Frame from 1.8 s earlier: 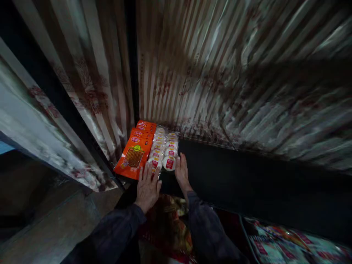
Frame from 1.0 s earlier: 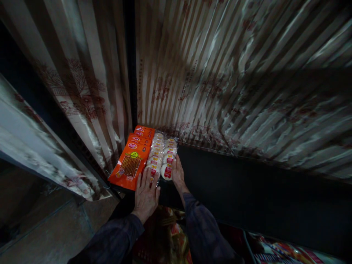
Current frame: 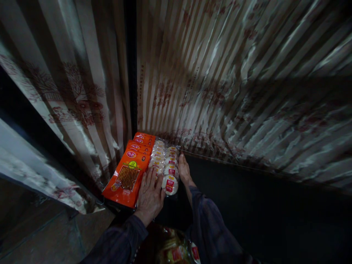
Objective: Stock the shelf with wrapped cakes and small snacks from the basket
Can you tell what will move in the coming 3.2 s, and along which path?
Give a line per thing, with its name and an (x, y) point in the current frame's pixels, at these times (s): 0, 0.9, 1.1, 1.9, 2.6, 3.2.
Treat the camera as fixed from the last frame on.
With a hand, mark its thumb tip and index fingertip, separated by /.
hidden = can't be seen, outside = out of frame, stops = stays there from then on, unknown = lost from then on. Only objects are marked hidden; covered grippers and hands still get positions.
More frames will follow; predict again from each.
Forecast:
left hand: (165, 189)/(163, 174) (156, 214)/(156, 193) (153, 229)/(153, 207) (151, 222)/(154, 202) (155, 221)/(155, 201) (158, 213)/(159, 194)
right hand: (182, 154)/(178, 152) (187, 191)/(186, 180) (169, 209)/(168, 192) (155, 204)/(155, 188) (173, 195)/(173, 184) (171, 187)/(171, 176)

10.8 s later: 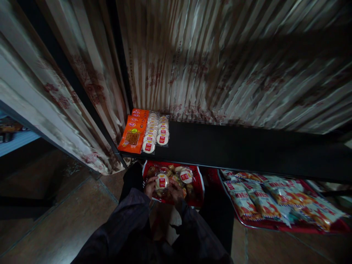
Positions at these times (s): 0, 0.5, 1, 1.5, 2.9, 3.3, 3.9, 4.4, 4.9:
round white wrapped cake with red label: (162, 182) (163, 179) (160, 175) (164, 177) (165, 152) (165, 148) (163, 145) stops
right hand: (168, 184)/(168, 183) (168, 183)/(170, 180) (161, 184)/(158, 179) (168, 179)/(166, 176) (172, 157)/(171, 153) (170, 154)/(170, 150) (168, 153)/(168, 147) stops

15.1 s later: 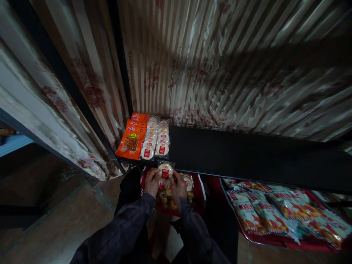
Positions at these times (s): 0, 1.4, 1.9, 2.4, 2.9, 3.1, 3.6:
round white wrapped cake with red label: (166, 172) (164, 155) (163, 153) stops
left hand: (159, 174)/(160, 171) (159, 166)/(162, 159) (161, 171)/(163, 159) stops
right hand: (171, 174)/(170, 171) (169, 158)/(170, 155) (168, 157)/(169, 154) (168, 157)/(169, 153) (168, 155)/(169, 152) (168, 155)/(169, 151) (166, 157)/(168, 151)

